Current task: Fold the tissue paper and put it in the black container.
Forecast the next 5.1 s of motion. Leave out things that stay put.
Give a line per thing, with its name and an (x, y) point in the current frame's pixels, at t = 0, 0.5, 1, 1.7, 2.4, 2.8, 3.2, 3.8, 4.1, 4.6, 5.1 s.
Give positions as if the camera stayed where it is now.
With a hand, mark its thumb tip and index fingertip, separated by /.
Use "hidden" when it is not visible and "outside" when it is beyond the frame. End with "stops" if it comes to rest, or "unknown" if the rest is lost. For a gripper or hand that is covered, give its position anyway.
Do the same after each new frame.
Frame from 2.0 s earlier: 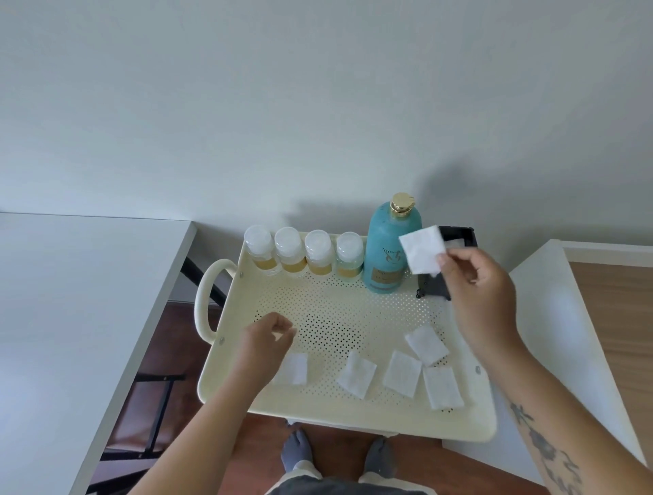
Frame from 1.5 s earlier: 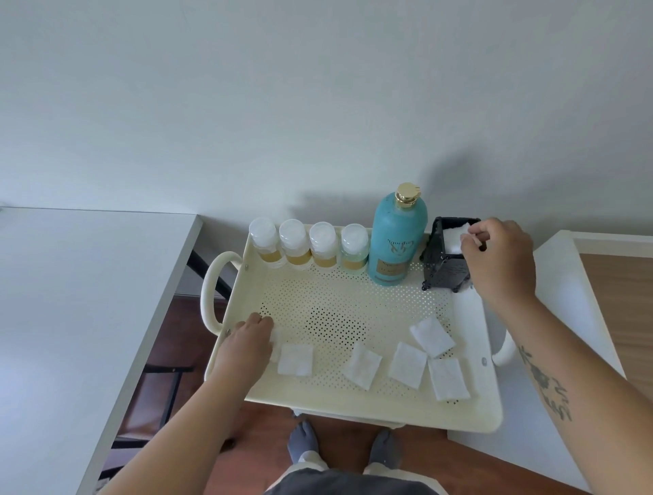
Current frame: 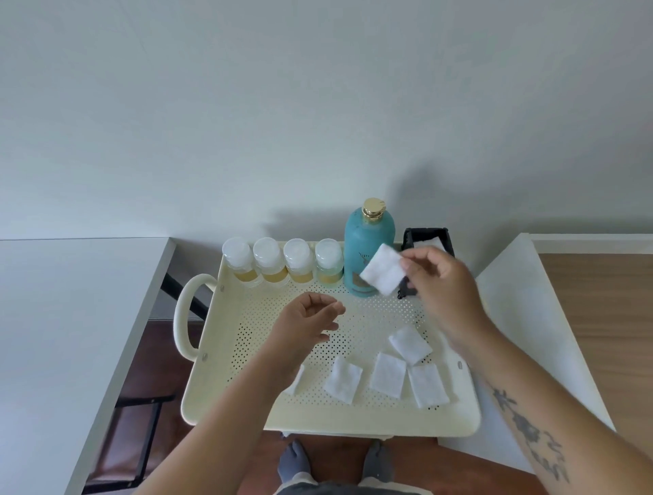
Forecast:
white square tissue: (385, 269) (426, 244) (428, 244) (429, 248) (429, 248) hidden hidden hidden hidden hidden hidden
white square tissue: (294, 381) (294, 381) (293, 374) (298, 356) (380, 305) (430, 244) (431, 248) (431, 248) (431, 248) (431, 248) hidden
white square tissue: (343, 380) (343, 380) (343, 380) (343, 380) (343, 380) (343, 380) (343, 380) (345, 381) (358, 348) (408, 301) (433, 239)
left hand: (341, 306)/(337, 307) (289, 356)/(289, 342) (286, 359)/(287, 352) (284, 345)/(292, 341) (360, 308)/(364, 310) (349, 331)/(349, 328) (350, 355)/(347, 336) (338, 359)/(343, 356) (347, 336)/(346, 336) (398, 296)/(394, 292) (381, 341)/(378, 333)
right hand: (405, 260)/(399, 257) (436, 226)/(427, 229) (427, 256)/(428, 250) (422, 260)/(428, 264) (389, 301)/(387, 305) (437, 231)/(439, 240) (452, 229)/(454, 221) (428, 269)/(431, 267) (436, 263)/(431, 262) (416, 299)/(415, 307) (444, 233)/(446, 238)

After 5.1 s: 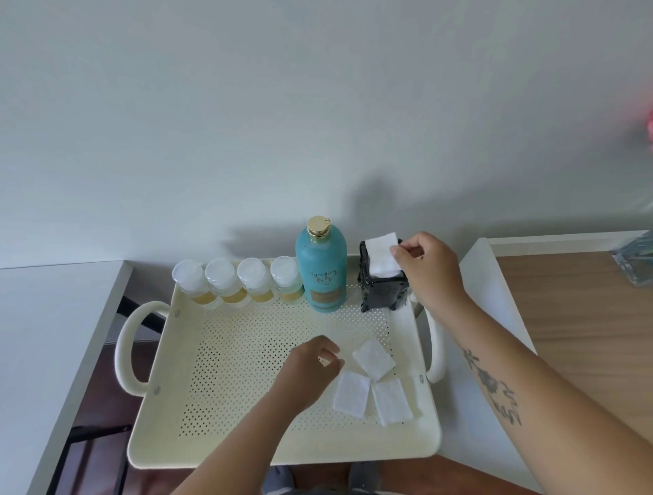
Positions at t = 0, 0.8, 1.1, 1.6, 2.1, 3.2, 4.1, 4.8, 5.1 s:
white square tissue: (351, 394) (353, 390) (354, 360) (375, 294) (388, 257) (385, 260) (385, 260) hidden hidden
white square tissue: (373, 359) (373, 359) (373, 359) (373, 359) (373, 359) (371, 351) (375, 303) (386, 253) (385, 257)
left hand: (342, 359)/(339, 351) (348, 372)/(346, 368) (348, 346)/(346, 344) (361, 279)/(360, 278) (361, 310)/(358, 304) (363, 344)/(363, 336) (369, 306)/(370, 306) (374, 354)/(368, 348) (386, 386)/(377, 366)
right hand: (396, 246)/(399, 251) (385, 276)/(389, 279) (383, 278)/(387, 281) (389, 273)/(387, 266) (395, 244)/(400, 251) (387, 280)/(388, 273) (395, 288)/(399, 282) (398, 243)/(397, 246) (405, 248)/(406, 240)

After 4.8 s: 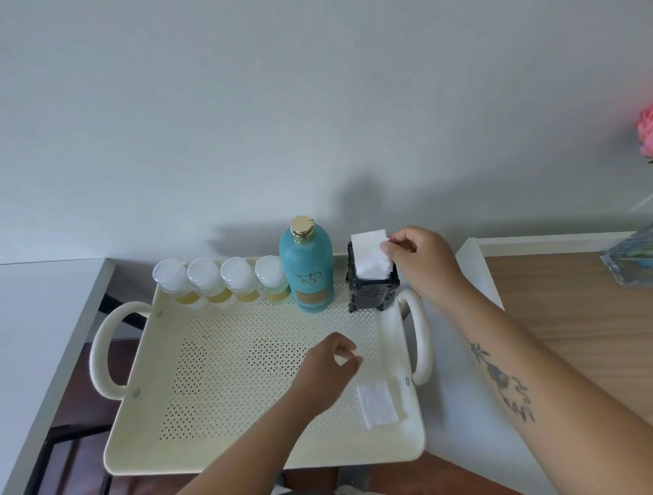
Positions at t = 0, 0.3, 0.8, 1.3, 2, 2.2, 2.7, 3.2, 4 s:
white square tissue: (377, 404) (377, 404) (374, 397) (355, 347) (357, 302) (371, 289) (371, 254) (369, 259) (367, 254)
left hand: (359, 356)/(354, 350) (372, 388)/(364, 368) (365, 384)/(361, 378) (340, 340)/(334, 342) (340, 299)/(340, 298) (352, 283)/(354, 282) (358, 296)/(346, 281) (363, 293)/(360, 285) (295, 345)/(274, 318)
right hand: (385, 244)/(384, 247) (392, 249)/(393, 240) (381, 283)/(377, 274) (382, 269)/(380, 266) (382, 273)/(375, 273) (380, 268)/(378, 265) (381, 244)/(389, 250) (383, 278)/(377, 262) (377, 288)/(370, 259)

